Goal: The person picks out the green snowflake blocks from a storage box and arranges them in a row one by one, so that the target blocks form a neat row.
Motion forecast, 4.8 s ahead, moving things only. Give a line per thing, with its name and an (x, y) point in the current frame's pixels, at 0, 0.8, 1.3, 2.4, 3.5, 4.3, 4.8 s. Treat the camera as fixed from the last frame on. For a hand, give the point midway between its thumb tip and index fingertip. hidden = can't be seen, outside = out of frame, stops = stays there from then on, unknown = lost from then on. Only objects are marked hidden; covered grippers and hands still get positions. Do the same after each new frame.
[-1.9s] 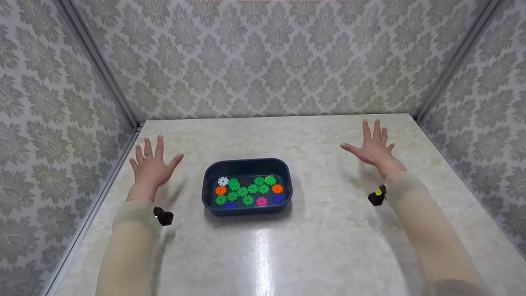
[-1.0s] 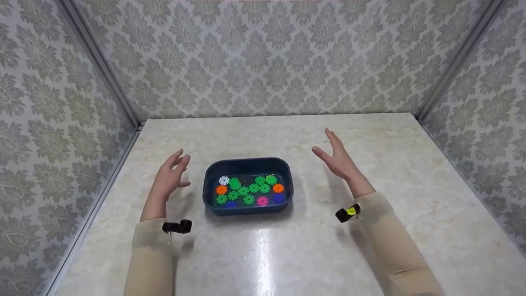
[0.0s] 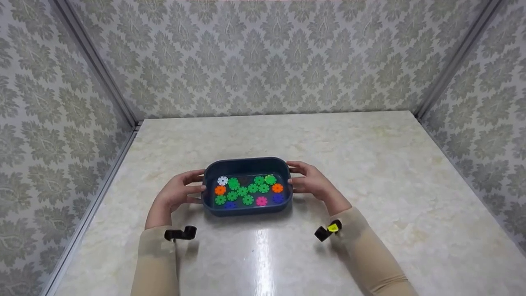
dark blue storage box: (247, 187) (255, 186) (267, 187) (274, 187) stops
green snowflake block: (247, 200) (247, 200) (247, 200) (247, 200) (247, 200) (271, 198) (272, 197)
left hand: (203, 177) (211, 177) (222, 178) (227, 178) stops
right hand: (282, 170) (290, 171) (300, 171) (296, 155) (267, 193) (267, 200) (268, 198)

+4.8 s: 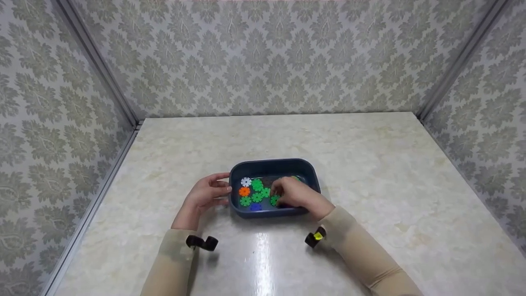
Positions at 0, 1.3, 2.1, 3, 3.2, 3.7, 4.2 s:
green snowflake block: (275, 201) (312, 158) (322, 166) (319, 170) stops
right hand: (269, 199) (307, 156) (317, 164) (317, 166) (319, 165) (320, 164) (319, 157)

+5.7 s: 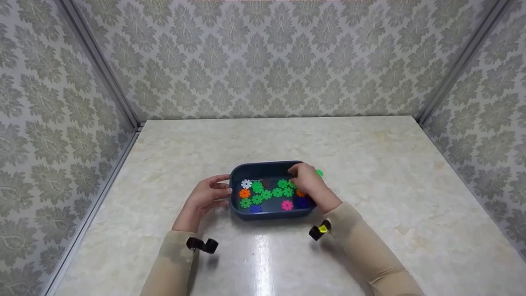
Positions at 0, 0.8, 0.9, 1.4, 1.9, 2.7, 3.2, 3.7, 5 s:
green snowflake block: (293, 183) (292, 184) (292, 184) (296, 178) (309, 168) (328, 166) (328, 172) stops
right hand: (285, 174) (287, 180) (286, 181) (291, 175) (306, 163) (326, 163) stops

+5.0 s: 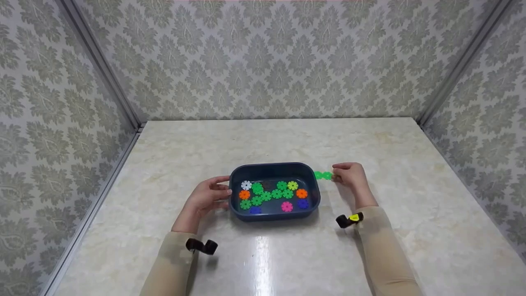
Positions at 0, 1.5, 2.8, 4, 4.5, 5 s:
green snowflake block: (282, 185) (282, 185) (281, 188) (284, 188) (294, 177) (309, 172)
right hand: (329, 167) (295, 158) (274, 183) (277, 184) (291, 174) (307, 168)

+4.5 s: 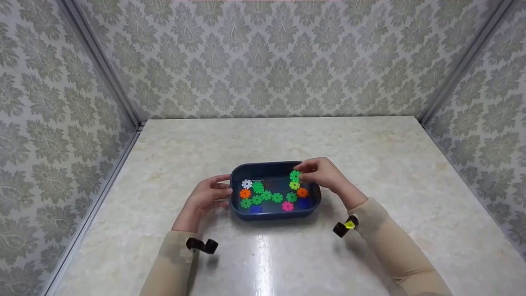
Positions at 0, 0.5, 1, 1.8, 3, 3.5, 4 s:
green snowflake block: (295, 176) (310, 171) (326, 169) (338, 172) stops
right hand: (292, 173) (307, 167) (324, 164) (335, 168) (338, 168) (333, 164) (323, 161)

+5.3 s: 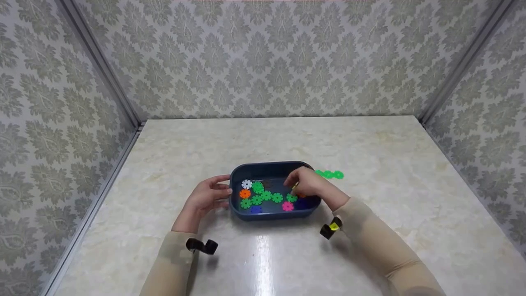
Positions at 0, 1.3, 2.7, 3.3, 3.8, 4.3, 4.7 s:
green snowflake block: (292, 197) (289, 196) (313, 176) (327, 172) (337, 170) (346, 170) (349, 172)
right hand: (284, 188) (283, 194) (309, 172) (325, 168) (335, 166) (344, 165) (347, 167)

